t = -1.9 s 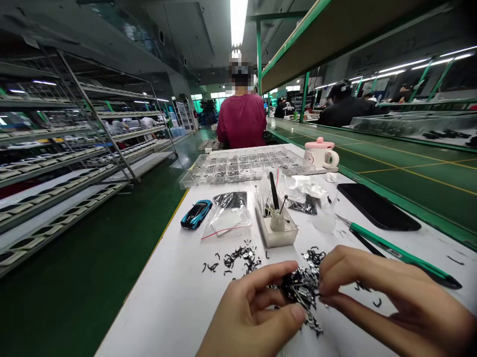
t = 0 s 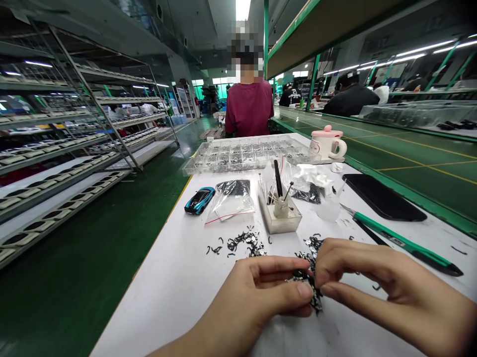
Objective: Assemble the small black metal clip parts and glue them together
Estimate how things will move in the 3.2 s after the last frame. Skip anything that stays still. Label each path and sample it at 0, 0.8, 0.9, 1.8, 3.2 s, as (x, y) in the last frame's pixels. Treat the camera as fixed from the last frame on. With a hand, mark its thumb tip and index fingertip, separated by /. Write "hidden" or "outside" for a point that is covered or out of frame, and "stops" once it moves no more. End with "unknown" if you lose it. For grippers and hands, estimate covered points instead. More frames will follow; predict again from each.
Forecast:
black plastic assembly piece: (306, 284) (314, 291) (314, 292) (320, 295) (285, 277)
left hand: (322, 291)/(312, 266) (321, 290)/(318, 276) (320, 289)/(317, 276) (320, 288)/(327, 273) (311, 280)/(278, 259)
right hand: (316, 285)/(321, 305) (316, 283)/(321, 300) (316, 281)/(321, 300) (326, 305)/(321, 291) (343, 204)/(356, 186)

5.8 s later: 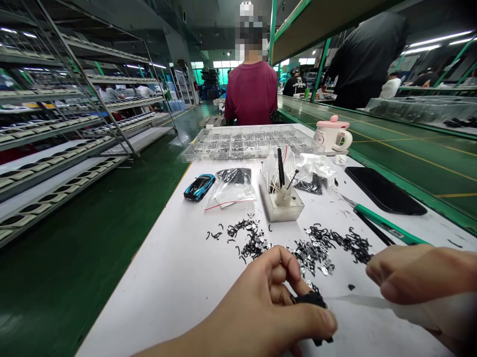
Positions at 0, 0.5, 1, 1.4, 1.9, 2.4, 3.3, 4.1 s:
black plastic assembly piece: (314, 312) (313, 311) (303, 294) (300, 291) (299, 291) (297, 289) (299, 286) (300, 294)
small translucent glue bottle: (425, 313) (372, 248) (340, 208) (323, 186) (309, 178) (402, 173) (378, 200) (365, 170)
thin metal pick tool: (292, 181) (292, 181) (292, 181) (292, 181) (288, 184) (331, 212) (342, 221) (319, 174)
left hand: (351, 337)/(298, 287) (347, 333)/(296, 283) (322, 301)/(289, 270) (323, 301)/(290, 269) (321, 302)/(287, 268) (321, 299)/(287, 266) (322, 296)/(289, 265) (323, 306)/(290, 272)

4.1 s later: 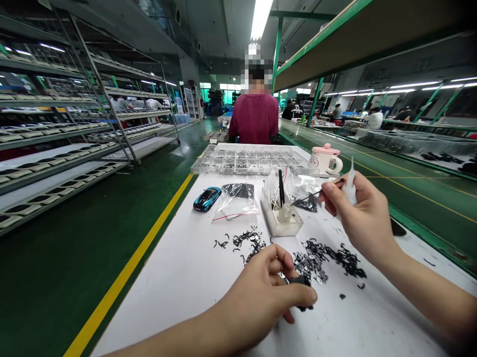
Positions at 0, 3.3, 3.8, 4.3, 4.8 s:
small translucent glue bottle: (349, 192) (321, 214) stops
thin metal pick tool: (315, 193) (290, 203) stops
right hand: (319, 186)/(323, 196) (251, 251)/(248, 251) (243, 250)/(245, 248) (256, 235)/(260, 237) (313, 244)/(306, 255)

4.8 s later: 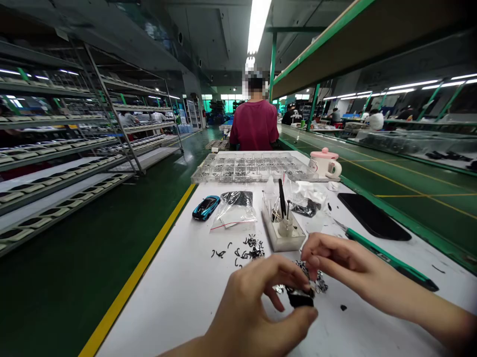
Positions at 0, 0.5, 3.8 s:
black plastic assembly piece: (300, 297) (291, 272) (306, 289)
left hand: (307, 317)/(308, 293) (300, 279)/(297, 262) (312, 303)/(300, 268)
right hand: (307, 253)/(301, 265) (314, 272)/(320, 282) (330, 306)/(309, 293)

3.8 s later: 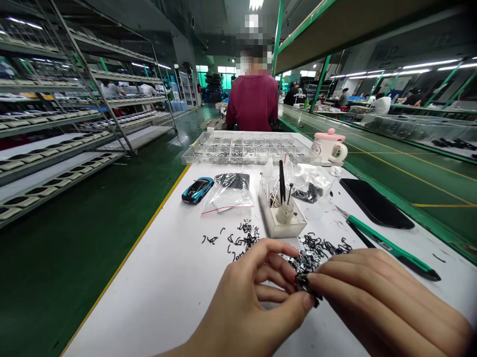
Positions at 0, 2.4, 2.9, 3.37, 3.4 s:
black plastic assembly piece: (307, 286) (327, 307) (325, 304) (321, 314) (321, 314)
left hand: (314, 303)/(301, 262) (299, 313)/(335, 343) (300, 312)/(326, 339) (300, 323)/outside (301, 323)/outside
right hand: (335, 306)/(311, 291) (341, 324)/(346, 336) (339, 330)/(327, 321) (338, 324)/(342, 328) (338, 323)/(340, 320)

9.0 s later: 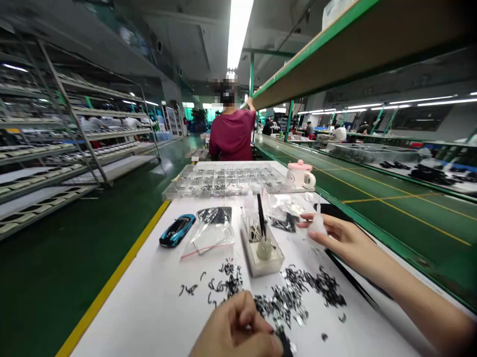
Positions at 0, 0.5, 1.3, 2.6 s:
small translucent glue bottle: (317, 227) (304, 238) hidden (296, 250)
thin metal pick tool: (265, 231) (265, 231) (266, 248) (302, 303)
right hand: (306, 231)/(298, 223) (299, 241)/(299, 236) (263, 242)/(272, 244) (319, 252)/(336, 277)

